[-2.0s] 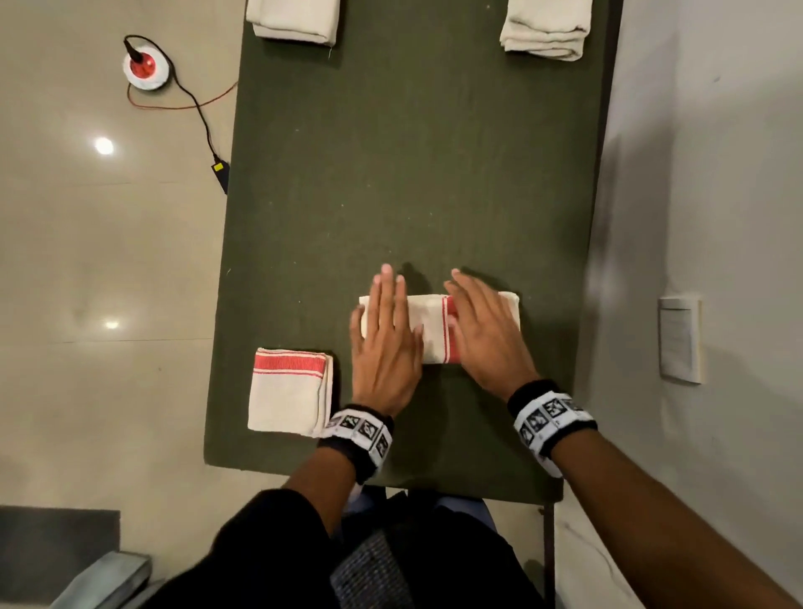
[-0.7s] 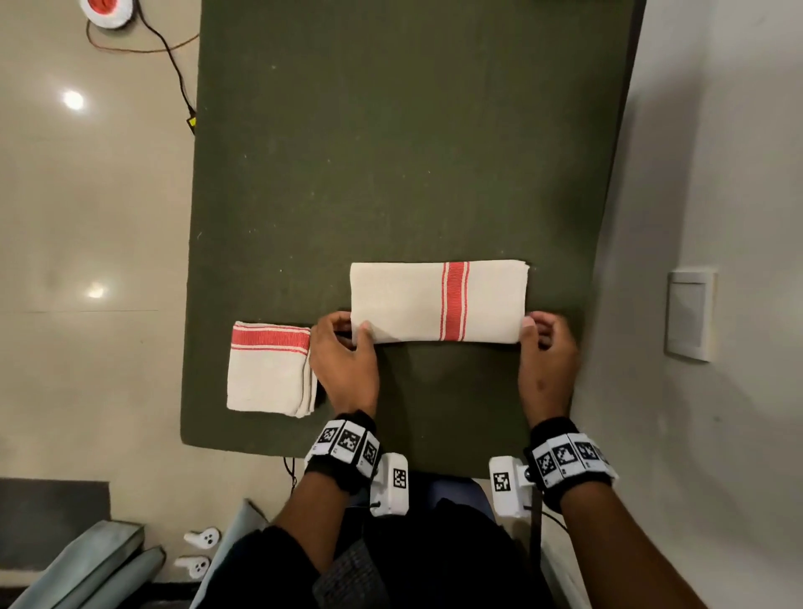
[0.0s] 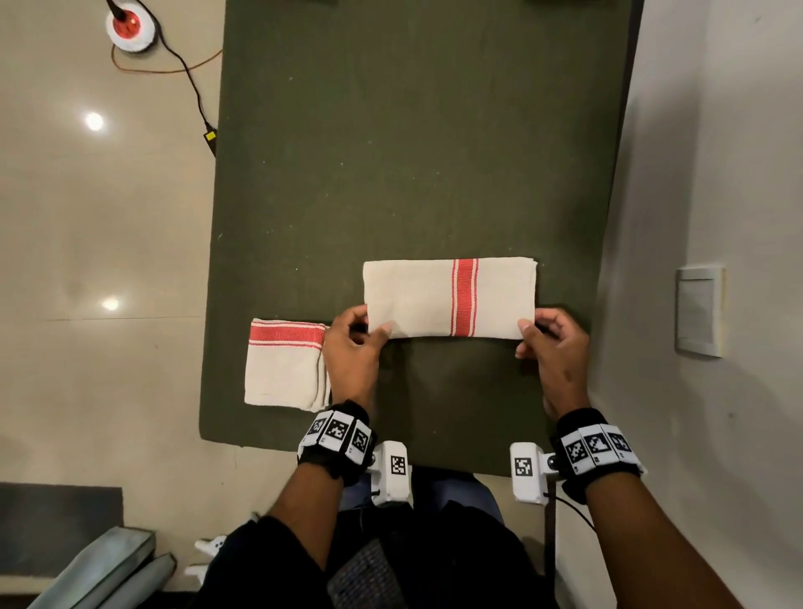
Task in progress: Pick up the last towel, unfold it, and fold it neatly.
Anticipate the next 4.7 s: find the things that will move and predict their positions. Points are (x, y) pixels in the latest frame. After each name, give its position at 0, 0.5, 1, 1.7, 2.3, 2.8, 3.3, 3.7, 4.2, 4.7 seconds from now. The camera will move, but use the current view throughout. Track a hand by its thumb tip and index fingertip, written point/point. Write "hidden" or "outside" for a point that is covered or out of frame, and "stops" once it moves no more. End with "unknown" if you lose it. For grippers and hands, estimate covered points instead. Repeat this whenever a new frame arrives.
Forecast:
cream towel with red stripe: (450, 298) (450, 300) (451, 304) (444, 340) (443, 340) (444, 339) (444, 328) (448, 305) (447, 298) (444, 298)
left hand: (388, 324)/(376, 308) (394, 320)/(379, 303) (382, 293)/(378, 289) (364, 412)/(378, 407) (371, 425)/(384, 419) (370, 431)/(391, 417) (371, 361)/(374, 361) (365, 286)/(367, 286) (372, 280)/(369, 274) (411, 287)/(393, 242)
right hand: (524, 321)/(527, 317) (522, 322)/(523, 314) (525, 286)/(527, 278) (521, 417)/(517, 417) (516, 304)/(525, 254) (489, 406)/(472, 380) (508, 393)/(510, 391) (518, 272)/(515, 274) (515, 265)/(509, 259) (471, 284)/(484, 238)

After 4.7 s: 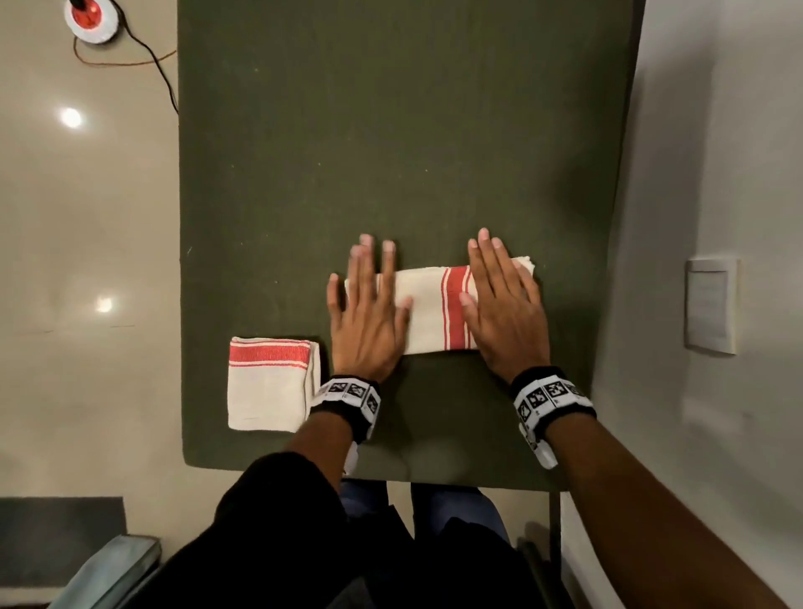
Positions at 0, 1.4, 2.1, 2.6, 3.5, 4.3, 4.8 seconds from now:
cream towel with red stripe: (439, 309) (447, 312) (485, 322) (482, 323) (486, 319) (490, 332) (496, 317)
left hand: (402, 298)/(381, 250) (476, 328)/(472, 318) (459, 373)/(444, 368) (461, 368)/(445, 353) (472, 360)/(464, 305) (459, 384)/(437, 365) (470, 365)/(471, 329)
right hand: (468, 292)/(480, 243) (519, 292)/(523, 271) (519, 377)/(523, 372) (504, 277)/(515, 281) (508, 337)/(502, 317) (498, 363)/(483, 337) (532, 384)/(499, 332)

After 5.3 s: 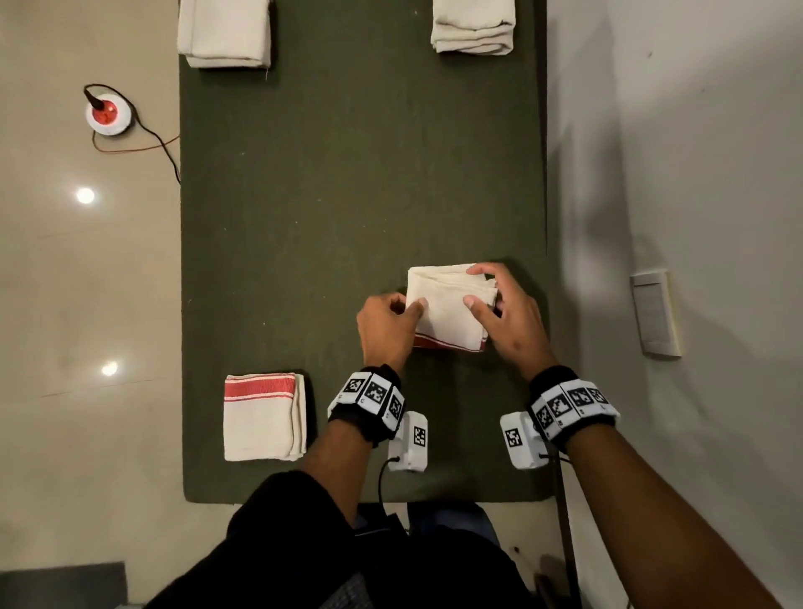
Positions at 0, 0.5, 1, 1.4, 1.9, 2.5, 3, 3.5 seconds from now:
cream towel with red stripe: (449, 308) (448, 306) (453, 302) (446, 303) (452, 307) (468, 385) (483, 421) (463, 414)
left hand: (420, 300)/(414, 307) (420, 291)/(422, 284) (418, 290)/(423, 258) (435, 280)/(423, 242) (426, 284)/(401, 243) (443, 407)/(435, 403) (453, 444)/(443, 430) (437, 409)/(441, 379)
right hand: (469, 299)/(472, 275) (474, 309)/(486, 289) (476, 274)/(476, 263) (448, 274)/(453, 236) (480, 272)/(496, 237) (484, 400)/(503, 399) (490, 435)/(512, 427) (430, 461)/(435, 420)

